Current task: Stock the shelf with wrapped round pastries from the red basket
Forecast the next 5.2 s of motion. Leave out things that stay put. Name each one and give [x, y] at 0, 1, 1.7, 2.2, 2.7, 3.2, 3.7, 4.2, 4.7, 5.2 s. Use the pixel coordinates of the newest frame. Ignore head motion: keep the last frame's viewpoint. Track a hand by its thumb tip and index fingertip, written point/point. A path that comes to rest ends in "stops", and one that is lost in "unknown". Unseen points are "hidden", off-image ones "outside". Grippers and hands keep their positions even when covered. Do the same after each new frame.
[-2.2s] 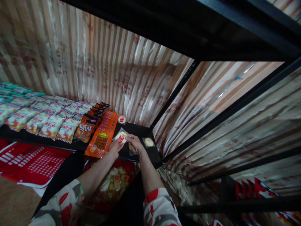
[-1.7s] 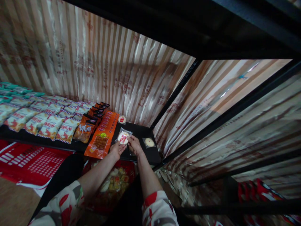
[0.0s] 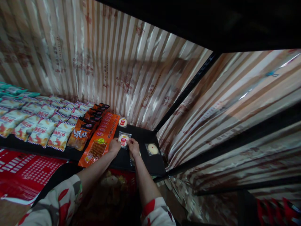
wrapped round pastry with red label: [124, 140] [124, 136] [123, 131] [123, 129] [123, 126] [123, 124] [123, 123] [123, 123] [123, 124] [122, 126]
left hand: [120, 144]/[121, 141] [121, 139]/[121, 136] [120, 136]/[121, 134] [121, 135]/[122, 131] [122, 133]/[123, 128] [122, 132]/[123, 128] [122, 132]/[123, 127] [122, 132]/[123, 127] [124, 133]/[125, 131] [128, 146]/[132, 143]
right hand: [127, 141]/[127, 140] [127, 137]/[127, 137] [127, 133]/[126, 133] [127, 130]/[127, 130] [126, 128]/[126, 128] [126, 126]/[127, 126] [126, 126]/[127, 125] [127, 126]/[128, 125] [127, 130]/[128, 128] [135, 139]/[134, 136]

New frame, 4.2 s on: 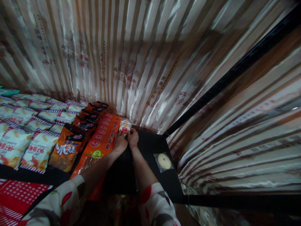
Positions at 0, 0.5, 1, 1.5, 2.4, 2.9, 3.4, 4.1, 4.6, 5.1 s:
wrapped round pastry with red label: [141, 179] [141, 179] [141, 179] [143, 184] [137, 207] [137, 212] [132, 211] [130, 210] [134, 190] [136, 170]
left hand: [123, 139]/[125, 133] [126, 141]/[127, 138] [132, 162]/[136, 156] [139, 189]/[142, 178] [131, 211]/[136, 190] [131, 208]/[135, 193] [126, 195]/[129, 188] [127, 183]/[129, 182] [131, 173]/[128, 169] [128, 162]/[129, 158]
right hand: [129, 131]/[131, 129] [130, 136]/[131, 133] [141, 151]/[140, 145] [151, 172]/[149, 165] [146, 189]/[144, 181] [148, 183]/[140, 181] [146, 182]/[138, 182] [138, 192]/[135, 183] [140, 180]/[137, 176] [142, 166]/[140, 163]

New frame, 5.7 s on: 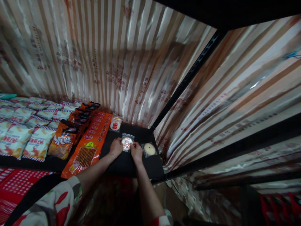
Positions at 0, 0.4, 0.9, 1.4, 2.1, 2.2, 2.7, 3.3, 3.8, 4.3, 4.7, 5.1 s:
wrapped round pastry with red label: [127, 143] [128, 138] [129, 132] [130, 127] [128, 124] [127, 124] stops
wrapped round pastry with red label: [149, 149] [149, 149] [149, 149] [149, 149] [149, 149] [149, 149] [149, 149] [149, 149] [149, 149] [149, 149] [148, 150] [136, 153]
left hand: [121, 144]/[122, 140] [122, 141]/[124, 138] [125, 138]/[128, 134] [127, 136]/[130, 132] [129, 131]/[129, 126] [129, 130]/[129, 126] [128, 129]/[127, 126] [128, 129]/[127, 127] [129, 136]/[130, 135] [126, 149]/[128, 147] [128, 158]/[131, 153] [126, 163]/[128, 155]
right hand: [132, 144]/[131, 144] [133, 139]/[132, 139] [134, 134]/[134, 134] [134, 130]/[134, 130] [132, 125]/[132, 126] [131, 125]/[132, 125] [130, 124]/[130, 125] [130, 126]/[130, 125] [131, 132]/[131, 129] [131, 143]/[131, 139] [139, 152]/[142, 148] [133, 159]/[133, 153]

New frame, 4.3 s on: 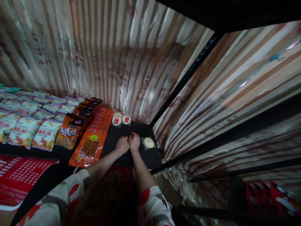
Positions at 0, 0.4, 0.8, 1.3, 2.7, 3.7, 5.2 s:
wrapped round pastry with red label: [149, 143] [147, 143] [136, 146] [128, 153] [121, 164] [122, 159] [129, 150]
left hand: [127, 141]/[129, 140] [130, 149]/[132, 145] [128, 154]/[130, 147] [125, 164]/[130, 152] [117, 174]/[120, 163] [118, 162]/[120, 157] [127, 151]/[125, 150]
right hand: [132, 136]/[132, 133] [140, 144]/[143, 141] [134, 151]/[134, 146] [133, 156]/[128, 152] [130, 160]/[127, 155] [131, 154]/[125, 155] [132, 153]/[133, 153]

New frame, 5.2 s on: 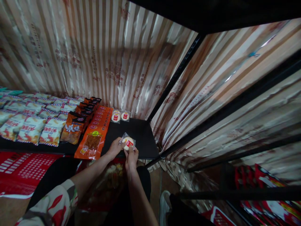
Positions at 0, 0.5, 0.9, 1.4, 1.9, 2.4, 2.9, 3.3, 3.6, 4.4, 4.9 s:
wrapped round pastry with red label: [128, 143] [128, 142] [130, 139] [135, 130] [137, 123] [136, 119] [135, 118] stops
left hand: [126, 143]/[125, 142] [127, 140]/[128, 139] [128, 136]/[130, 132] [131, 134]/[133, 128] [135, 129]/[137, 124] [135, 125]/[135, 120] [134, 125]/[134, 120] stops
right hand: [132, 145]/[133, 145] [132, 142]/[134, 137] [134, 138]/[134, 135] [138, 130]/[139, 129] [140, 124]/[141, 123] [139, 120]/[140, 119] [138, 119]/[139, 118] [137, 119]/[138, 117] stops

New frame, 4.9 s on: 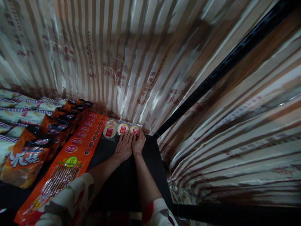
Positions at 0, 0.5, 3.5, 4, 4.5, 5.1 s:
right hand: [136, 135]/[139, 129] [134, 135]/[135, 129] outside outside outside/[96, 210] outside/[89, 220]

